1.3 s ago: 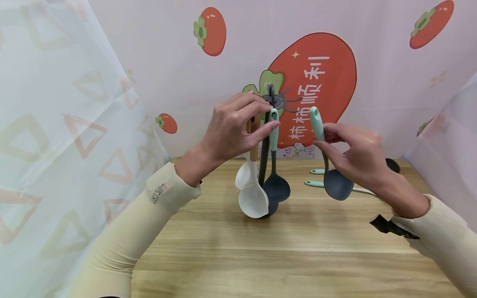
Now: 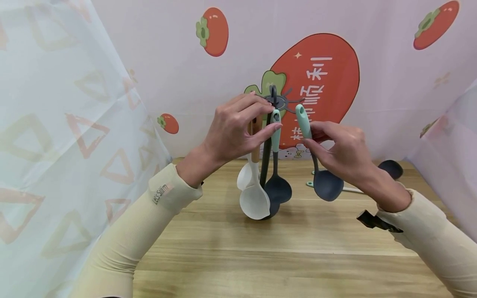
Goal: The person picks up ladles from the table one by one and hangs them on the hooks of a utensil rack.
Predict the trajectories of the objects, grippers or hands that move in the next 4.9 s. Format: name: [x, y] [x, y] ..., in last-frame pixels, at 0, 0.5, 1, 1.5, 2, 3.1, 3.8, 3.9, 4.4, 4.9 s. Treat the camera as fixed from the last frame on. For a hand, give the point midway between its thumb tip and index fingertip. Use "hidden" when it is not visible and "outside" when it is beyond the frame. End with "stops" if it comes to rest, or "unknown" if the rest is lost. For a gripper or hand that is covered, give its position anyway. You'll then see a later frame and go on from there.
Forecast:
dark ladle with mint handle: [316, 162] [310, 161] [301, 157] [291, 153] [286, 152] [280, 152] stops
right hand: [302, 137] [293, 136] [288, 134] [282, 133] [280, 132] [278, 132] [279, 133] [279, 133] [284, 139] [292, 141]

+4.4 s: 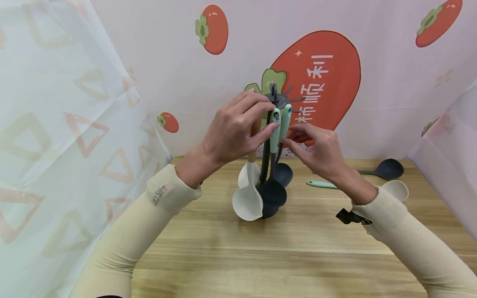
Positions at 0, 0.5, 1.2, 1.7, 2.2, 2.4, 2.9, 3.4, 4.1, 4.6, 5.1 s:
white ladle with mint handle: [335, 186] [335, 186] [335, 186] [335, 186] [335, 186] [335, 186] [335, 186] [335, 186] [335, 186] [335, 186] [354, 193]
right hand: [284, 138] [292, 140] [312, 141] [324, 140] [330, 147] [332, 149] [333, 160] [330, 168] [327, 179] [328, 185] [329, 189]

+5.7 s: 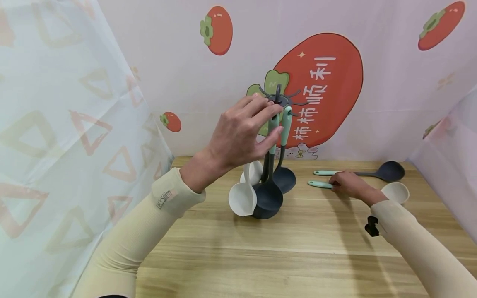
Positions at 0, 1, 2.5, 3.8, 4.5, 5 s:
white ladle with mint handle: [359, 190] [363, 183] [389, 176] [401, 175] [406, 174] [397, 168]
right hand: [329, 190] [334, 178] [374, 158] [396, 155] [404, 154] [395, 149]

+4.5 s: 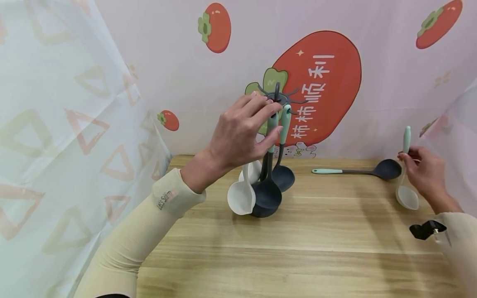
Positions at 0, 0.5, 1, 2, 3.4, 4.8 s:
white ladle with mint handle: [404, 172] [395, 166] [384, 162] [359, 155] [331, 150] [319, 142]
right hand: [402, 152] [393, 148] [381, 144] [353, 138] [324, 136] [308, 128]

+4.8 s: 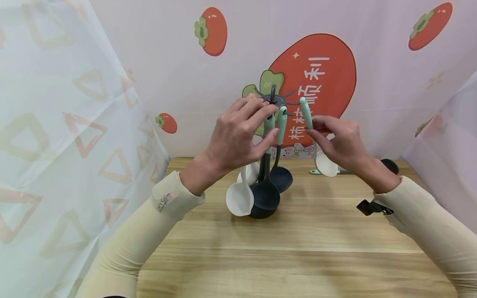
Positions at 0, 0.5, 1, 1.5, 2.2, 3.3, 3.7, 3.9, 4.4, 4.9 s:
white ladle with mint handle: [315, 142] [311, 142] [303, 142] [299, 141] [291, 140] [285, 141] [287, 141] [286, 141] stops
right hand: [304, 128] [298, 129] [291, 129] [288, 128] [284, 127] [279, 127] [280, 128] [280, 129] [280, 130] [289, 134]

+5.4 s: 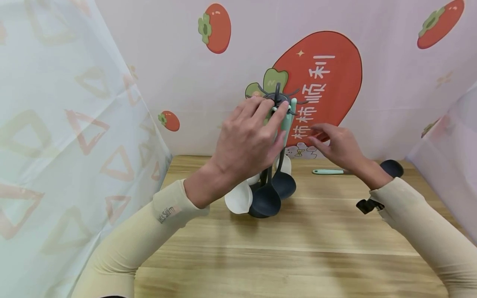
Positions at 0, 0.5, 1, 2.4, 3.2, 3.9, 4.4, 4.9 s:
dark ladle with mint handle: [348, 172] [348, 172] [348, 172] [348, 172] [361, 174] [360, 174] [362, 173] [365, 170]
right hand: [308, 136] [320, 136] [330, 139] [328, 168] [329, 175] [328, 175] [330, 173] [336, 164]

